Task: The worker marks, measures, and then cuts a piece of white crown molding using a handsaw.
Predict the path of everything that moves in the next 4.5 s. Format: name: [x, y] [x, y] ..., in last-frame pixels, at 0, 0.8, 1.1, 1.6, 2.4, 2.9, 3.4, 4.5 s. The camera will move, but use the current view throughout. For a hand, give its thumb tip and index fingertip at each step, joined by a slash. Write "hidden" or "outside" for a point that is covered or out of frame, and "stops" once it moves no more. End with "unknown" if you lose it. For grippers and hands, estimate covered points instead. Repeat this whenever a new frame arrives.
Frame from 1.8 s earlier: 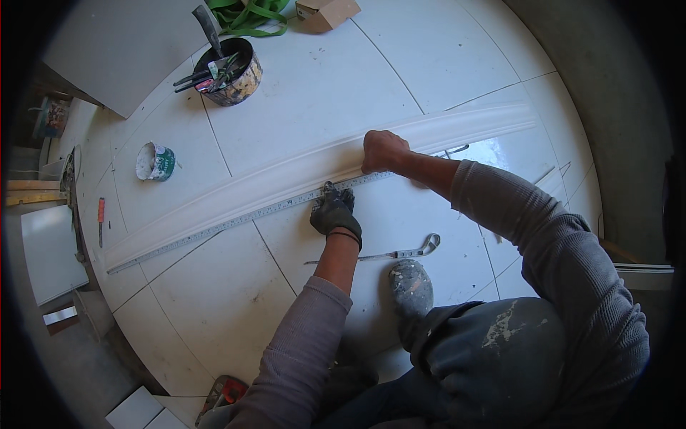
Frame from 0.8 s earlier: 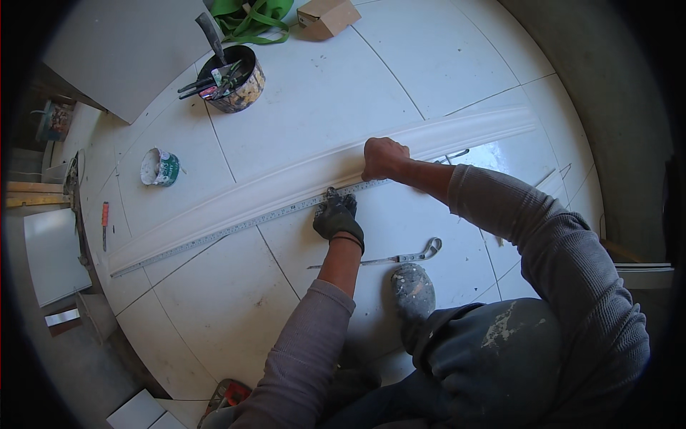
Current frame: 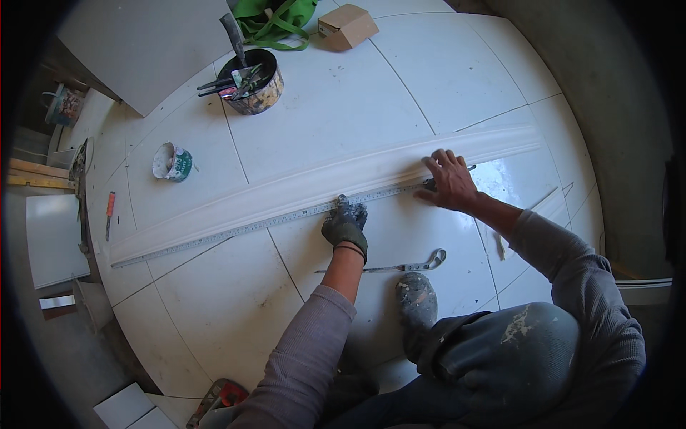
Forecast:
long white crown molding: [332, 182] [332, 182] [332, 182] [332, 182] [332, 182] [332, 182] [332, 182] [348, 179]
blue tape measure: [429, 186] [401, 206] [414, 212] [403, 217] [378, 222] [383, 226] [386, 150] [403, 135]
left hand: [342, 195]/[342, 199] [190, 262]/[185, 248] [196, 242]/[199, 230] [174, 246]/[175, 231] [213, 214]/[220, 202] [224, 185]/[233, 175] [350, 215]/[337, 211] [347, 199]/[348, 162]
right hand: [420, 191]/[429, 162] [399, 220]/[395, 201] [415, 224]/[410, 213] [389, 236]/[389, 217] [373, 236]/[376, 223] [378, 236]/[379, 228] [378, 168]/[385, 140] [421, 274]/[422, 265]

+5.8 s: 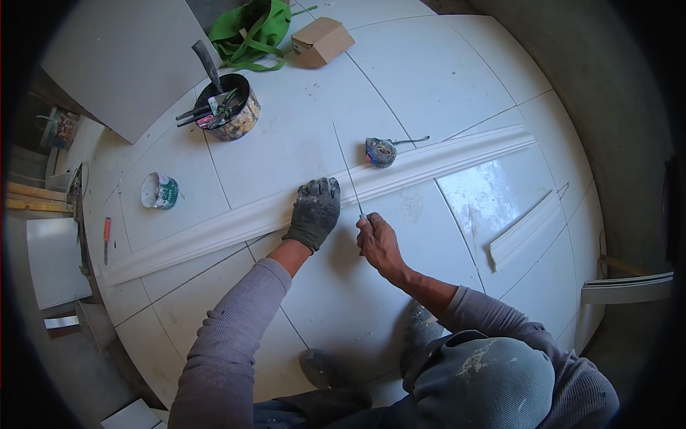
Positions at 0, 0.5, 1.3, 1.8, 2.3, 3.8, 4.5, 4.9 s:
narrow metal handsaw: [356, 195] [355, 196] [356, 197] [366, 225] [366, 226] [352, 196] [355, 203] [357, 207]
right hand: [362, 219]/[364, 231] [361, 219]/[364, 231] [362, 218]/[366, 230] [372, 251]/[378, 260] [374, 254]/[375, 265] [359, 220]/[364, 229] [362, 227]/[369, 238] [363, 233]/[370, 242]

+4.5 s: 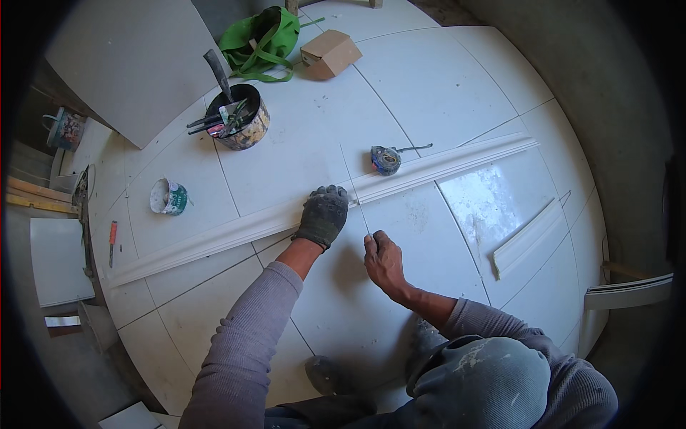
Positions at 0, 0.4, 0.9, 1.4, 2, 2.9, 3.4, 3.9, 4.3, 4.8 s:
narrow metal handsaw: [362, 212] [364, 217] [358, 202] [359, 203] [360, 201] [363, 194] [368, 211] [372, 219] [361, 189] [359, 201]
right hand: [369, 236]/[376, 247] [370, 242]/[376, 251] [365, 225]/[372, 235] [365, 229]/[371, 238] [367, 225]/[374, 236] [370, 218]/[376, 228] [376, 237]/[383, 248] [380, 244]/[386, 256] [368, 211]/[374, 224] [366, 228]/[373, 234]

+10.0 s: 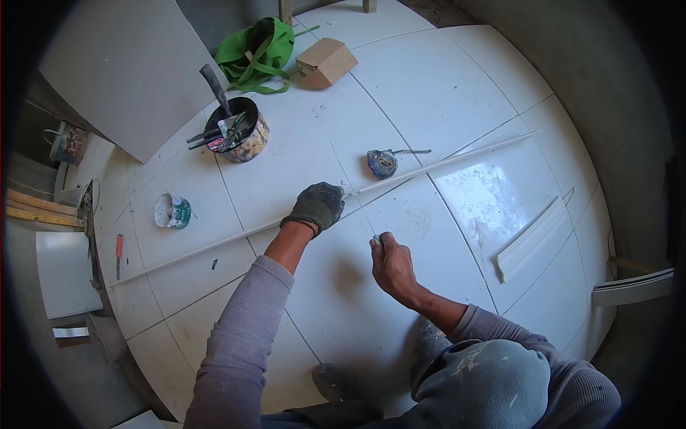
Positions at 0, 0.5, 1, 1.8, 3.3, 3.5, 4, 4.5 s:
narrow metal handsaw: [366, 214] [365, 215] [360, 202] stops
right hand: [375, 241]/[382, 248] [373, 237]/[371, 255] [369, 223]/[367, 239] [367, 223]/[374, 233] [368, 226]/[373, 237] [373, 230]/[380, 237] [369, 223]/[376, 232] [368, 225]/[373, 237]

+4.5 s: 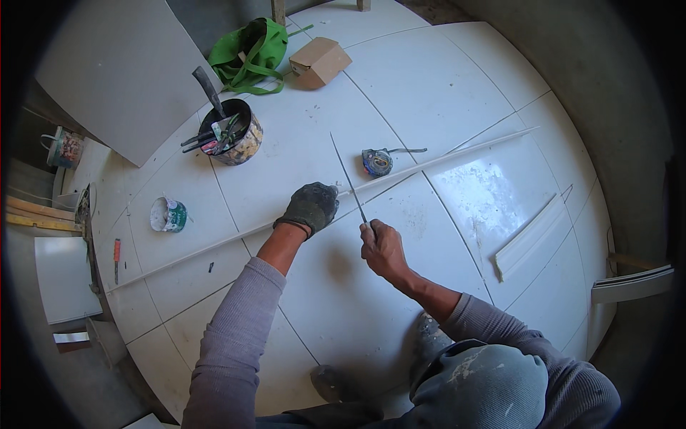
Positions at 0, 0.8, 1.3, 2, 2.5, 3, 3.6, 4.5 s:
long white crown molding: [332, 197] [331, 198] [332, 196] [331, 197] [332, 197] [331, 211] [328, 216] [330, 218]
narrow metal handsaw: [358, 204] [354, 203] [359, 203] [358, 203] [362, 197] [376, 199] [368, 219] [364, 218]
right hand: [363, 225]/[369, 237] [362, 226]/[370, 236] [368, 227]/[376, 234] [366, 226]/[374, 234] [367, 222]/[375, 233] [386, 223]/[385, 233] [376, 241]/[379, 250] [370, 239]/[373, 253]

